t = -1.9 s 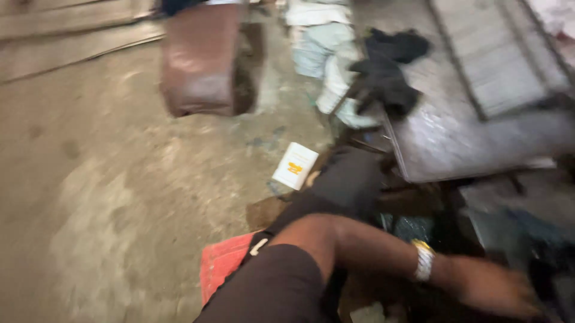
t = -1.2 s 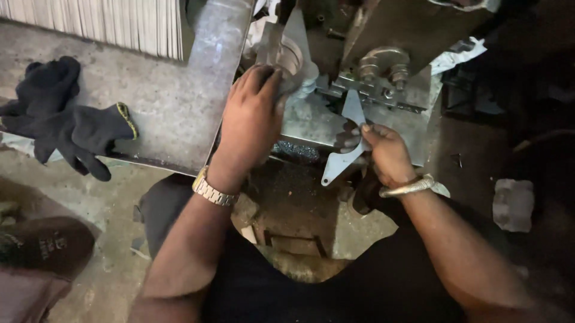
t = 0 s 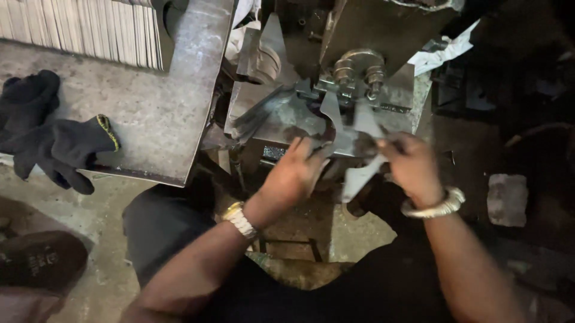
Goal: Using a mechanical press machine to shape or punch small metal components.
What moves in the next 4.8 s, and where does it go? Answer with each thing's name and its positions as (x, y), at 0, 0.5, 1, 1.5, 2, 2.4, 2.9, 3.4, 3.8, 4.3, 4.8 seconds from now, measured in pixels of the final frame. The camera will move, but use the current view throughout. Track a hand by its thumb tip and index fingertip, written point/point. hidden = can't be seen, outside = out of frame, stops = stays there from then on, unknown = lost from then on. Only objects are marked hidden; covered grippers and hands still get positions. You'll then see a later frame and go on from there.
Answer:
flat notched metal plate: (373, 151) (403, 114) (405, 110) (405, 110) (405, 110) (405, 110) hidden hidden hidden hidden hidden
flat notched metal plate: (335, 126) (339, 128) (339, 125) (343, 149) (346, 131) (343, 133) (412, 120) (404, 107) stops
flat notched metal plate: hidden hidden hidden hidden (282, 65) (315, 113) (348, 126) (347, 123) (340, 117) (343, 135) (344, 128)
left hand: (322, 165)/(331, 145) (324, 167)/(333, 141) (329, 166)/(336, 145) (279, 118)/(274, 90) (271, 93)/(270, 75) (289, 141)/(295, 124) (335, 163)/(341, 142) (333, 163)/(341, 139) (328, 171)/(338, 150) (265, 105)/(263, 76) (274, 86)/(276, 68)
right hand: (378, 144)/(379, 140) (406, 100)/(412, 100) (357, 149)/(346, 124) (345, 148)/(342, 153) (348, 115)/(340, 125) (348, 116)/(342, 120) (419, 113)/(421, 112) (404, 98)/(416, 92) (342, 154)/(333, 133) (348, 119)/(341, 128) (345, 112)/(340, 120)

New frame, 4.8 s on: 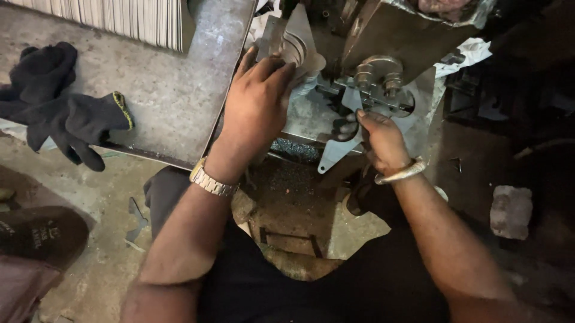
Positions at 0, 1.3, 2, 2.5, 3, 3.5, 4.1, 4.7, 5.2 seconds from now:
flat notched metal plate: (358, 130) (421, 106) (421, 106) (421, 106) (421, 106) hidden hidden hidden hidden
flat notched metal plate: (310, 56) (361, 122) (355, 145) (358, 129) (351, 156) (427, 109) (422, 104) stops
flat notched metal plate: hidden hidden hidden (305, 57) (355, 129) (368, 122) (365, 124) (355, 139) (360, 129)
left hand: (289, 83)/(293, 66) (344, 161)/(351, 138) (284, 100)/(283, 76) (283, 85)/(288, 69) (322, 168)/(331, 149) (342, 161)/(353, 139) (342, 162)/(352, 141) (271, 103)/(273, 77) (275, 93)/(287, 69)
right hand: (358, 113)/(352, 121) (424, 109)/(430, 101) (357, 135)/(346, 141) (362, 114)/(356, 124) (361, 127)/(357, 127) (435, 102)/(437, 100) (378, 144)/(371, 120) (359, 125)/(348, 134) (362, 112)/(355, 119)

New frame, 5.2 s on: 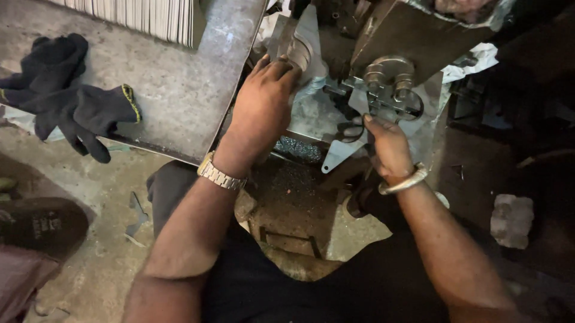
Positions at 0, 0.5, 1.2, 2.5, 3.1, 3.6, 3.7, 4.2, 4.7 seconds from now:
flat notched metal plate: (366, 133) (365, 162) (426, 107) (430, 113) (430, 113) hidden hidden hidden hidden
flat notched metal plate: (314, 56) (363, 129) (369, 123) (362, 134) (368, 159) (428, 116) stops
flat notched metal plate: hidden hidden hidden (319, 61) (365, 131) (373, 123) (376, 122) (375, 124) (374, 151)
left hand: (285, 92)/(298, 70) (330, 168)/(343, 151) (347, 163)/(357, 140) (291, 93)/(294, 72) (326, 162)/(344, 135) (337, 164)/(352, 143) (348, 162)/(356, 137) (344, 167)/(361, 145) (307, 105)/(310, 77)
right hand: (368, 116)/(360, 123) (379, 142)/(376, 143) (431, 101)/(441, 97) (367, 116)/(358, 124) (383, 132)/(378, 133) (438, 108)/(441, 107) (434, 106)/(436, 101) (385, 149)/(383, 123) (369, 138)/(362, 144)

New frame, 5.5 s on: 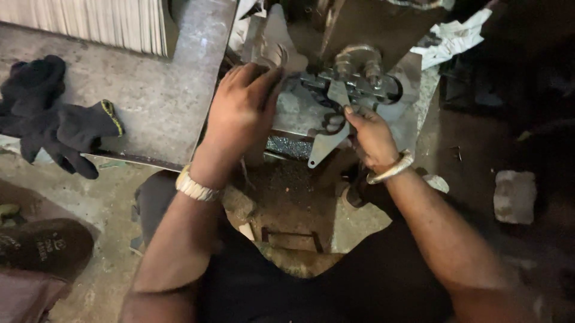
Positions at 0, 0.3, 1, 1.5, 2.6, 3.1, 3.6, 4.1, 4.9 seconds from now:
flat notched metal plate: (346, 126) (371, 146) (416, 96) (415, 99) (415, 99) (415, 99) hidden hidden hidden
flat notched metal plate: (289, 56) (337, 119) (353, 111) (349, 114) (343, 124) (413, 125) (412, 97) stops
flat notched metal plate: hidden hidden hidden hidden (288, 53) (350, 115) (349, 114) (348, 111) (349, 121)
left hand: (275, 91)/(278, 68) (312, 150)/(320, 133) (323, 157)/(343, 130) (344, 165)/(348, 145) (275, 88)/(278, 70) (333, 152)/(339, 132) (326, 158)/(339, 131) (342, 162)/(346, 145) (272, 87)/(277, 67)
right hand: (349, 109)/(343, 112) (373, 137)/(371, 137) (419, 88)/(427, 83) (350, 156)/(343, 137) (347, 109)/(341, 114) (423, 117)/(422, 116) (418, 93)/(427, 89) (350, 155)/(341, 136) (350, 103)/(341, 112)

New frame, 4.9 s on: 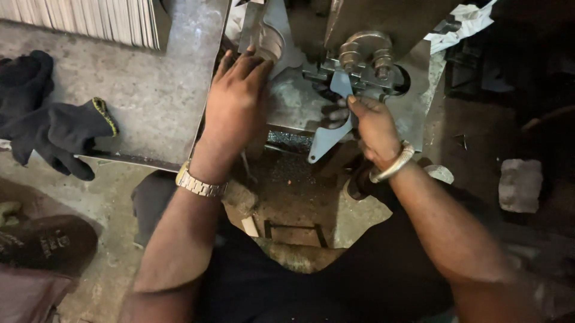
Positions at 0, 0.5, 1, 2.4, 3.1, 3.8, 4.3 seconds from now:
flat notched metal plate: (349, 117) (349, 144) (416, 94) (415, 92) (415, 92) hidden hidden
flat notched metal plate: (287, 47) (347, 121) (356, 113) (346, 124) (350, 142) (412, 82) (422, 98)
flat notched metal plate: hidden hidden hidden (283, 52) (338, 117) (347, 103) (349, 105)
left hand: (265, 82)/(270, 60) (319, 156)/(326, 135) (327, 154)/(339, 128) (263, 91)/(261, 66) (316, 162)/(322, 144) (326, 152)/(339, 133) (338, 157)/(344, 137)
right hand: (350, 97)/(341, 106) (362, 118)/(358, 119) (428, 77)/(434, 74) (350, 102)/(340, 110) (362, 118)/(357, 119) (424, 76)/(428, 68) (347, 151)/(340, 123)

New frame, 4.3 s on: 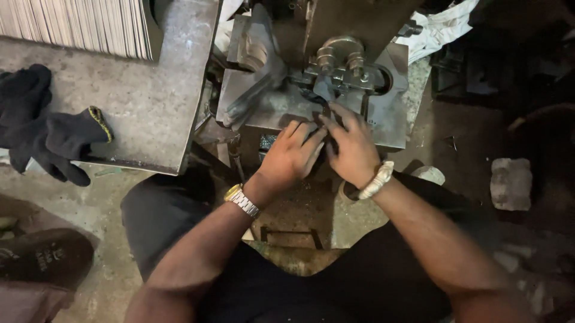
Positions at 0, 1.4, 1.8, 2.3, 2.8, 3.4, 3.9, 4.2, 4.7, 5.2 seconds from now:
flat notched metal plate: (327, 97) (335, 126) (402, 93) (392, 84) stops
flat notched metal plate: hidden (317, 103) (335, 104) (327, 104) (319, 107) (317, 129) (332, 124) (329, 119) stops
left hand: (321, 149)/(325, 129) (296, 151)/(313, 125) (319, 147)/(328, 124) (309, 149)/(321, 123) (316, 154)/(318, 132) (245, 85)/(244, 64) (244, 90)/(245, 66) (245, 92)/(244, 72) (243, 86)/(247, 71) (255, 94)/(258, 74)
right hand: (330, 144)/(322, 116) (336, 112)/(329, 113) (412, 94)/(414, 93) (400, 75)/(414, 65) (329, 143)/(319, 123) (321, 106)/(312, 118) (336, 109)/(326, 117) (330, 101)/(322, 110) (326, 96)/(322, 108) (330, 96)/(327, 110)

